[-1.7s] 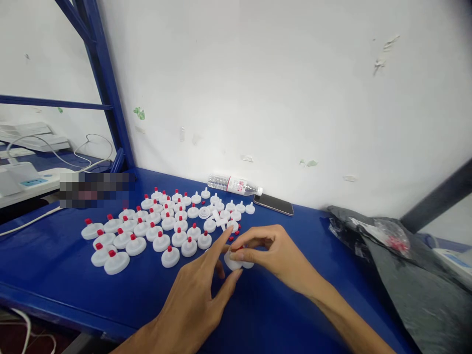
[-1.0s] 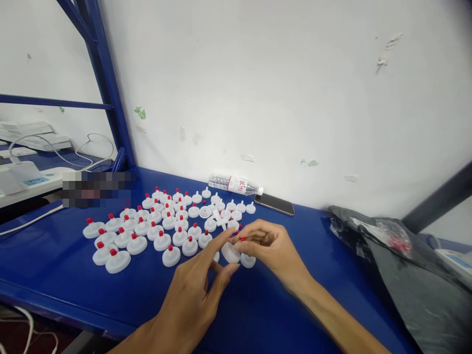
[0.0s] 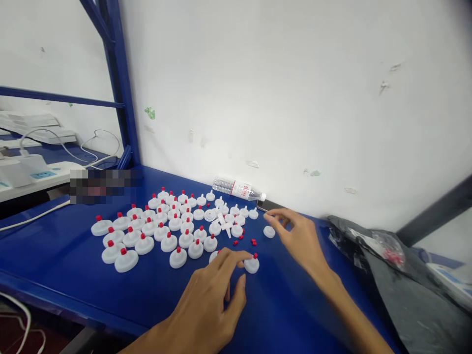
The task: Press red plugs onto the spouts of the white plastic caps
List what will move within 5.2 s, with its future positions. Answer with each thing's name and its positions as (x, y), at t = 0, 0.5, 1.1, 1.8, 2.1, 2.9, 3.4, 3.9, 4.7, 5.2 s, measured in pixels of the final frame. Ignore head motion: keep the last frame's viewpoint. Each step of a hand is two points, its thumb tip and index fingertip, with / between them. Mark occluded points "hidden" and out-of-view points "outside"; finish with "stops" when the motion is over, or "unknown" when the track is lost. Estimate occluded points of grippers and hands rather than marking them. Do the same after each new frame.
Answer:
white plastic spout cap: (254, 213) (231, 227) (224, 245) (226, 240) (227, 240) (228, 245) (247, 228) (266, 240) stops
white plastic spout cap: (240, 220) (240, 220) (240, 220) (240, 220) (240, 220) (240, 220) (240, 220) (240, 220) (242, 217) (209, 216)
left hand: (242, 279)/(253, 261) (226, 241)/(230, 219) (228, 250)/(225, 243) (226, 248)/(225, 233) (229, 248)/(226, 233) (233, 255)/(227, 238) (227, 244)/(230, 221) (218, 242)/(229, 237) (213, 239)/(225, 232) (217, 222)/(215, 210)
right hand: (265, 216)/(264, 216) (235, 222)/(233, 226) (253, 242)/(256, 242) (252, 229)/(251, 235) (243, 236)/(243, 238) (238, 247)/(238, 241) (257, 229)/(255, 230) (268, 233)/(266, 237) (243, 211)/(243, 214) (242, 214)/(236, 214)

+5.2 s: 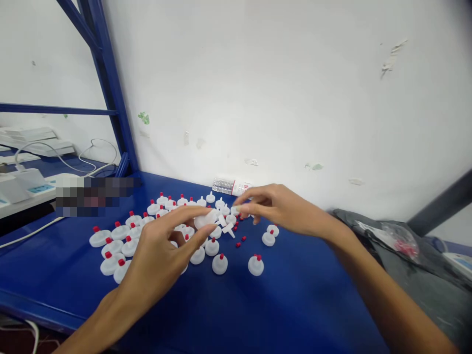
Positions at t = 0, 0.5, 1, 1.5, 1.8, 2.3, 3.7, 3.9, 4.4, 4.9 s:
white plastic spout cap: (205, 220) (219, 229) (217, 230) (217, 230) (214, 231) (262, 237) (287, 251) stops
white plastic spout cap: hidden hidden hidden hidden hidden hidden (226, 200) (228, 190) (240, 163) (234, 165)
left hand: (214, 226)/(212, 213) (223, 235)/(218, 220) (226, 236)/(222, 215) (226, 236)/(223, 217) (224, 236)/(219, 212) (215, 229)/(221, 220) (226, 210)/(233, 203) (227, 202)/(232, 196) (239, 179)/(242, 172) (238, 186)/(246, 177)
right hand: (240, 215)/(235, 216) (267, 252)/(260, 259) (238, 217)/(231, 220) (225, 222)/(225, 220) (221, 225)/(221, 225) (264, 230)/(262, 233) (246, 237)/(244, 237) (243, 216)/(241, 220) (249, 172)/(248, 175) (246, 173)/(247, 175)

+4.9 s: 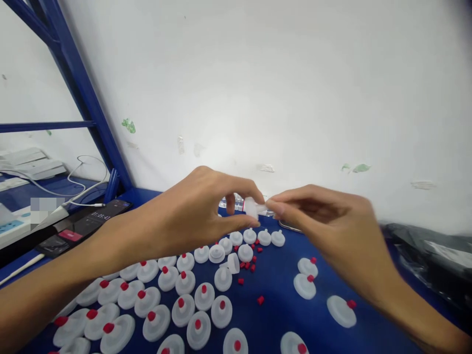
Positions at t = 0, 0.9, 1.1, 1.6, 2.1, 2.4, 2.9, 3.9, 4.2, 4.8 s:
white plastic spout cap: (252, 207) (256, 223) (279, 259) (280, 266) stops
white plastic spout cap: hidden hidden hidden hidden (245, 224) (241, 206) (244, 215) (259, 225) (287, 223) (287, 249)
small red plug: (260, 300) (260, 300) (260, 300) (260, 300) (260, 300) (260, 300) (259, 263) hidden hidden (291, 241)
left hand: (258, 224)/(269, 204) (271, 233)/(267, 193) (253, 233)/(254, 223) (252, 229)/(249, 226) (262, 236)/(258, 237) (264, 208)/(242, 222) (250, 227)/(256, 204) (264, 237)/(284, 202) (244, 230)/(251, 210) (234, 238)/(235, 234)
right hand: (270, 203)/(271, 204) (270, 225)/(271, 223) (279, 253)/(277, 257) (278, 231)/(280, 234) (262, 221)/(259, 222) (264, 282)/(259, 277) (268, 259)/(265, 270) (272, 225)/(257, 225) (283, 217)/(285, 228) (273, 225)/(277, 229)

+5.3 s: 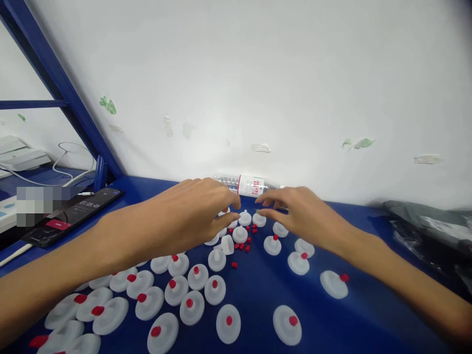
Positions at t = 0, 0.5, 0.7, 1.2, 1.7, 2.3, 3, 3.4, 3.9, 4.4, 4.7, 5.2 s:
white plastic spout cap: (259, 219) (241, 208) (233, 204) (230, 205) (228, 209) (234, 206) (240, 204) (260, 203) (277, 216) stops
small red plug: hidden hidden hidden (256, 230) (249, 207) (250, 200) (264, 193) (269, 198) (275, 203) (281, 208) stops
left hand: (238, 216)/(238, 215) (248, 223)/(253, 211) (237, 218)/(245, 203) (228, 214)/(241, 200) (230, 219)/(236, 210) (236, 216)/(243, 208) (255, 215)/(258, 211) (261, 207)/(260, 178) (253, 201)/(260, 195) (250, 201)/(256, 202) stops
right hand: (261, 212)/(257, 208) (256, 201)/(250, 201) (261, 199)/(252, 207) (260, 233)/(256, 235) (251, 204)/(249, 209) (253, 198)/(248, 200) (260, 200)/(245, 199) (268, 196)/(263, 202) (271, 207)/(273, 212) (317, 219)/(316, 221) (318, 218)/(312, 221) (286, 218)/(278, 220)

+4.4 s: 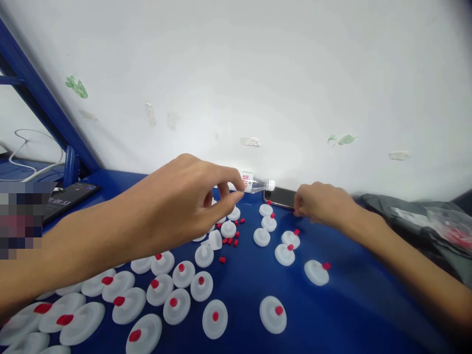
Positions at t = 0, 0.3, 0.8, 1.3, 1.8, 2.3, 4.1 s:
left hand: (238, 196)/(244, 197) (238, 196)/(245, 197) (237, 193)/(243, 197) (235, 193)/(238, 199) (216, 209)/(215, 210) unknown
right hand: (302, 213)/(301, 214) (303, 212)/(298, 215) (273, 212)/(266, 214) (269, 231)/(261, 235) (278, 233)/(273, 237) (244, 229)/(241, 236) (243, 232)/(243, 241)

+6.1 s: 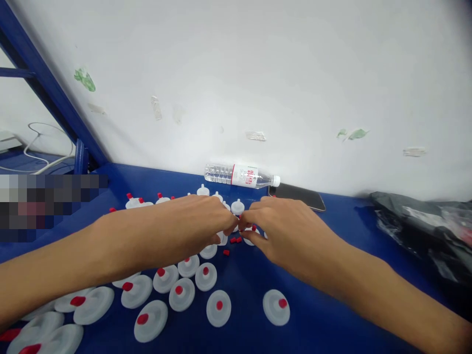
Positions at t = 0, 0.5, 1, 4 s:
right hand: (251, 226)/(246, 236) (243, 234)/(241, 231) (257, 235)/(244, 235) (239, 207)/(238, 154)

